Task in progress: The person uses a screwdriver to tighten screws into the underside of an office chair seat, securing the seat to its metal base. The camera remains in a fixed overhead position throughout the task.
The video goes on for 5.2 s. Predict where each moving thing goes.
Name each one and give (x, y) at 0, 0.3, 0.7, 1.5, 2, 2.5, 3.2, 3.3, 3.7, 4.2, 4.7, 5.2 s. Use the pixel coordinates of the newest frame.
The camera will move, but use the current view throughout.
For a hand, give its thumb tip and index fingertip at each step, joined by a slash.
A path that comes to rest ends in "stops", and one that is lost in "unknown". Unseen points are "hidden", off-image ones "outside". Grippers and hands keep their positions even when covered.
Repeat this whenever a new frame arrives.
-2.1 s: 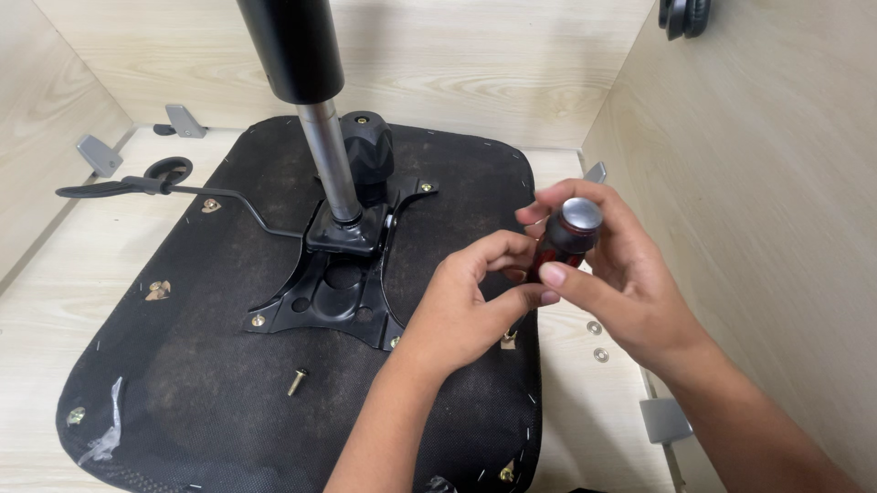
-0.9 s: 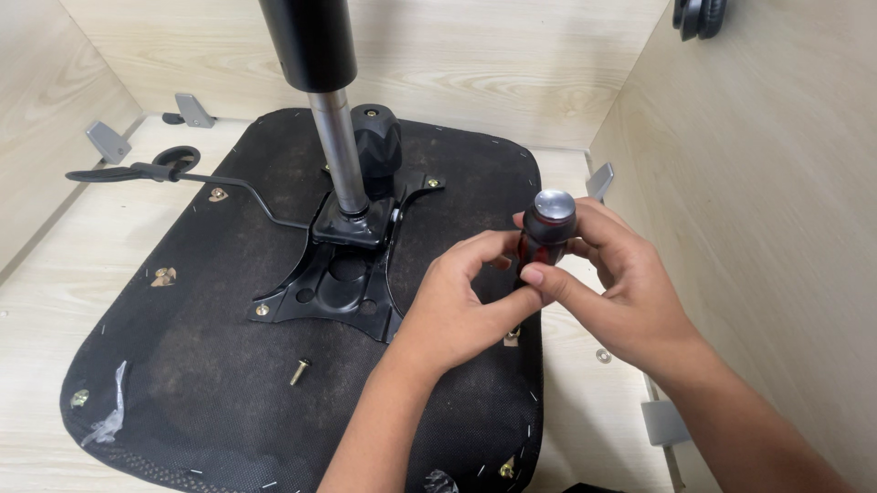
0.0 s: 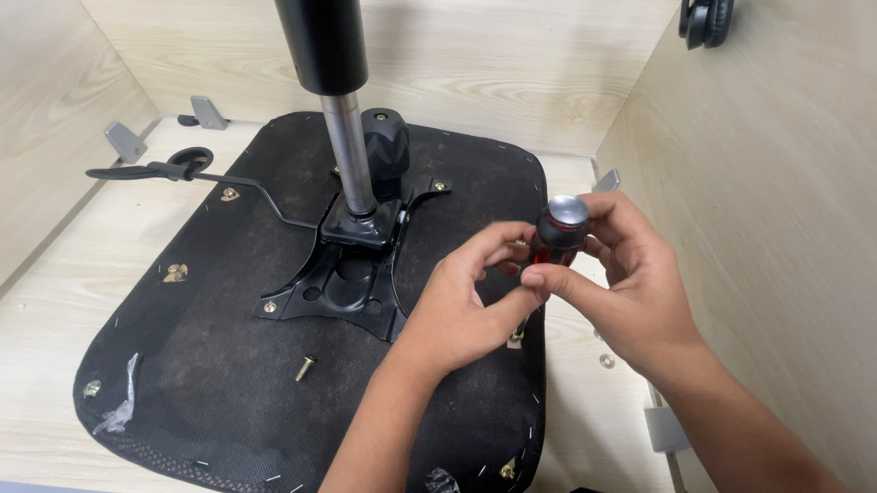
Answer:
red and black screwdriver: (551, 253) (555, 251) (550, 253) (552, 254) (551, 247) (553, 254) (557, 256) (557, 254) (589, 242) (591, 181) (580, 167) (581, 178)
left hand: (542, 290)/(539, 241) (541, 289)/(550, 252) (541, 296)/(536, 243) (551, 296)/(546, 246) (547, 279)/(550, 254) (547, 290)/(543, 253) (549, 292)/(547, 240) (546, 290)/(547, 239) (410, 281)/(409, 265) (329, 345)/(319, 315) (323, 366)/(298, 326) (313, 370)/(292, 369)
right hand: (534, 275)/(554, 224) (539, 269)/(559, 207) (534, 275)/(559, 212) (531, 278)/(562, 229) (548, 265)/(539, 217) (537, 272)/(551, 218) (523, 266)/(561, 226) (532, 261)/(563, 212) (591, 213)/(605, 187) (619, 129)/(621, 122) (596, 116)/(601, 112) (595, 130)/(600, 125)

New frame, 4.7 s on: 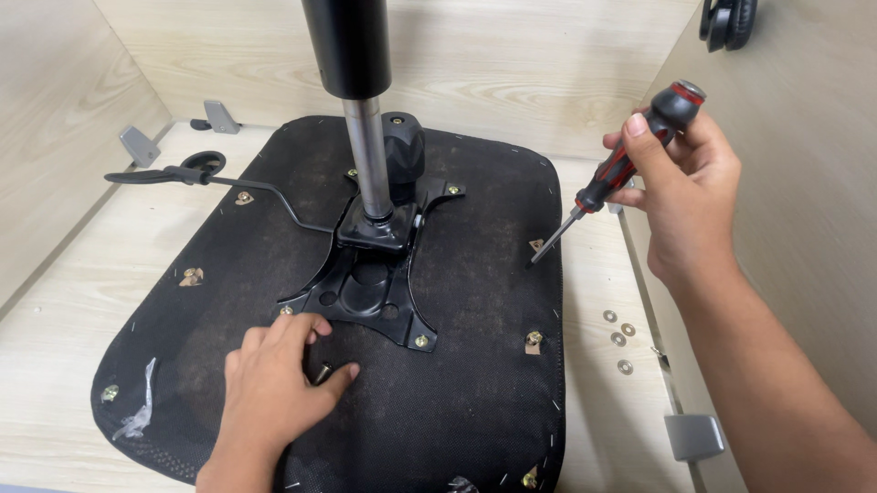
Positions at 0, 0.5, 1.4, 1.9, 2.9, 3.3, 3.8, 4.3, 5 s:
red and black screwdriver: (614, 174) (614, 185) (616, 188) (642, 174) (635, 166) (620, 168) (623, 162) (618, 165) (616, 166)
brass screw: (322, 374) (327, 367) (491, 299) (534, 241) (551, 240) stops
left hand: (350, 372)/(325, 332) (340, 376)/(319, 375) (489, 302)/(499, 286) (534, 246)/(536, 232) (550, 245)/(552, 236) stops
right hand: (633, 123)/(636, 119) (631, 137)/(634, 132) (631, 144)/(632, 135) (660, 135)/(666, 128) (651, 130)/(659, 123) (623, 141)/(636, 123) (629, 137)/(644, 115) (616, 146)/(629, 125) (615, 147)/(629, 125)

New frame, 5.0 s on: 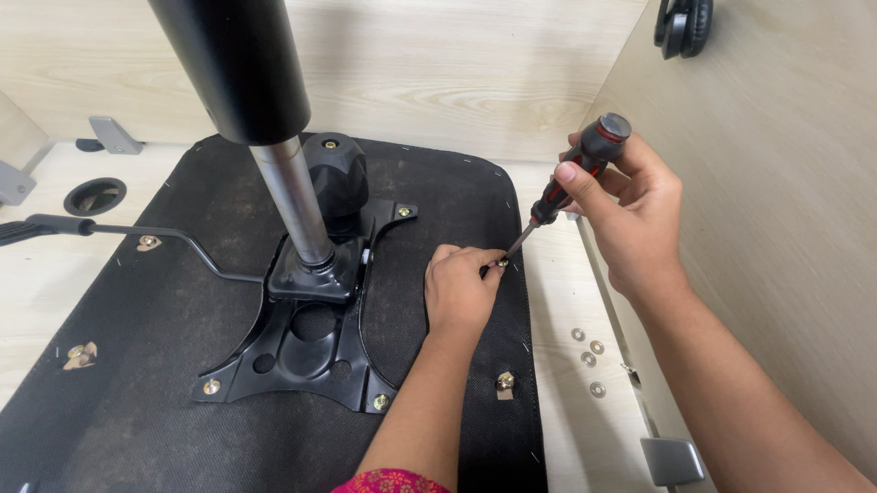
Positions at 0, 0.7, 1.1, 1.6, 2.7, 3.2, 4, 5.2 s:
red and black screwdriver: (563, 189) (538, 180) (532, 174) (526, 175) (543, 169) (539, 158) (524, 162) (526, 157)
left hand: (500, 271)/(501, 255) (500, 271)/(501, 255) (500, 270)/(502, 254) (493, 277)/(502, 255) (530, 211)/(510, 164) (529, 196)/(524, 173) (521, 190)/(519, 179) (525, 186)/(509, 164)
right hand: (561, 169)/(574, 142) (528, 178)/(558, 86) (518, 190)/(541, 100) (490, 200)/(536, 146) (486, 173)/(546, 177) (509, 172)/(524, 122) (497, 180)/(531, 127) (512, 172)/(538, 138)

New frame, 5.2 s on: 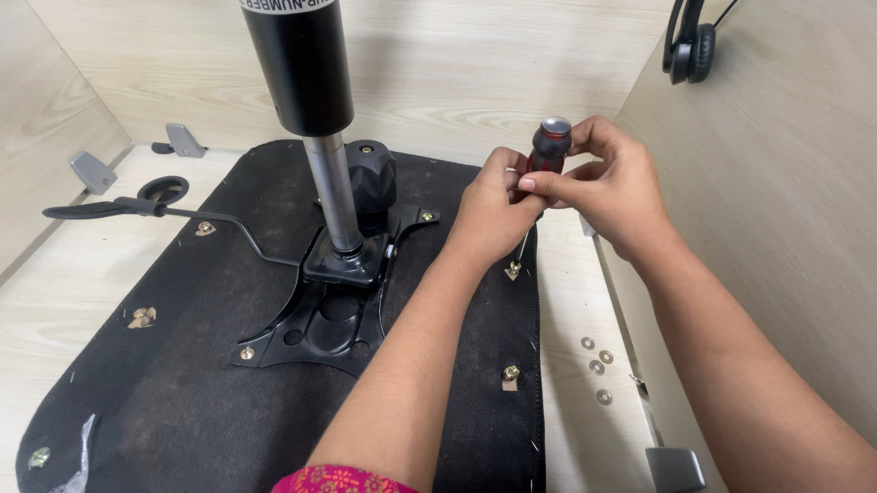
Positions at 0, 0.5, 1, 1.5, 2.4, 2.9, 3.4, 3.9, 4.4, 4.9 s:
left hand: (541, 196)/(528, 176) (555, 195)/(551, 180) (545, 191)/(532, 173) (549, 189)/(543, 170) (549, 195)/(545, 179) (548, 195)/(528, 169) (542, 196)/(540, 176) (539, 201)/(532, 179) (548, 192)/(530, 170) (541, 197)/(536, 179)
right hand: (529, 182)/(554, 153) (546, 175)/(546, 149) (546, 172)/(538, 142) (534, 178)/(560, 154) (540, 178)/(550, 141) (534, 182)/(563, 158) (548, 179)/(547, 149) (526, 192)/(539, 150) (537, 178)/(556, 156) (536, 177)/(534, 144)

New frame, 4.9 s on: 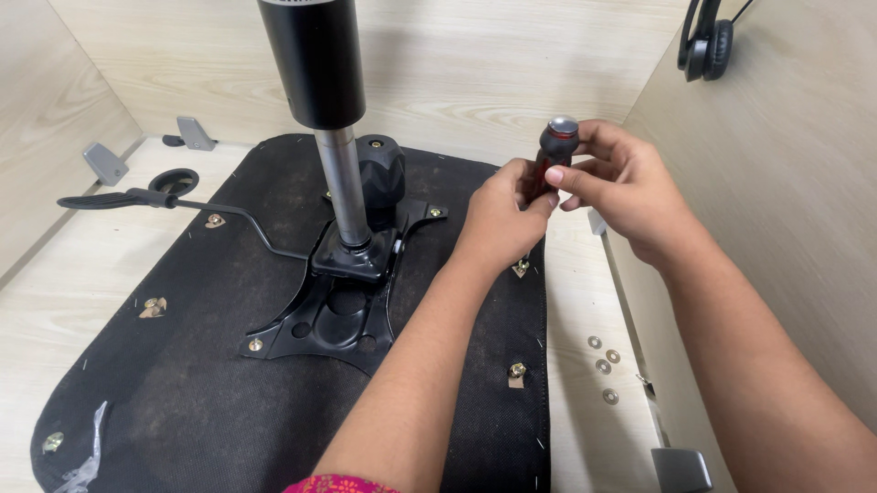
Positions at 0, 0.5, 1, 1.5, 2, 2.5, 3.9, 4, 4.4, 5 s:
red and black screwdriver: (547, 173) (552, 175) (565, 176) (554, 172) (556, 174) (566, 175) (558, 177) stops
right hand: (550, 174)/(548, 140) (553, 176)/(542, 137) (542, 183)/(569, 148) (547, 180)/(565, 148) (542, 184)/(564, 152) (554, 180)/(548, 157) (547, 177)/(547, 129) (548, 182)/(539, 151) (535, 185)/(565, 157) (534, 191)/(570, 161)

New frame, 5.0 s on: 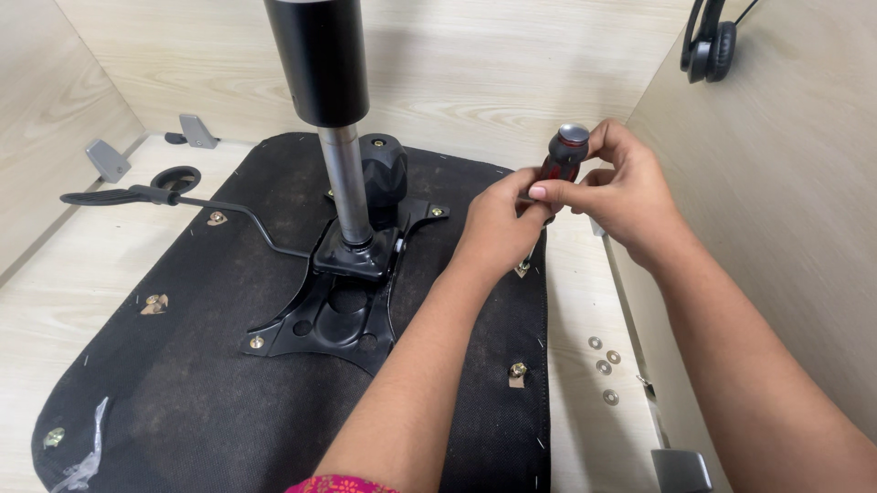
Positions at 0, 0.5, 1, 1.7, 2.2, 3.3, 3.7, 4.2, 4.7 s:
left hand: (550, 202)/(555, 178) (562, 208)/(555, 184) (554, 196)/(554, 171) (556, 196)/(559, 184) (571, 211)/(550, 178) (556, 196)/(556, 181) (570, 205)/(542, 171) (553, 195)/(549, 181) (563, 199)/(550, 185)
right hand: (538, 192)/(574, 163) (549, 186)/(564, 159) (558, 193)/(549, 150) (563, 180)/(552, 131) (539, 187)/(580, 157) (561, 182)/(548, 149) (540, 193)/(578, 162) (549, 184)/(551, 146) (560, 183)/(549, 138)

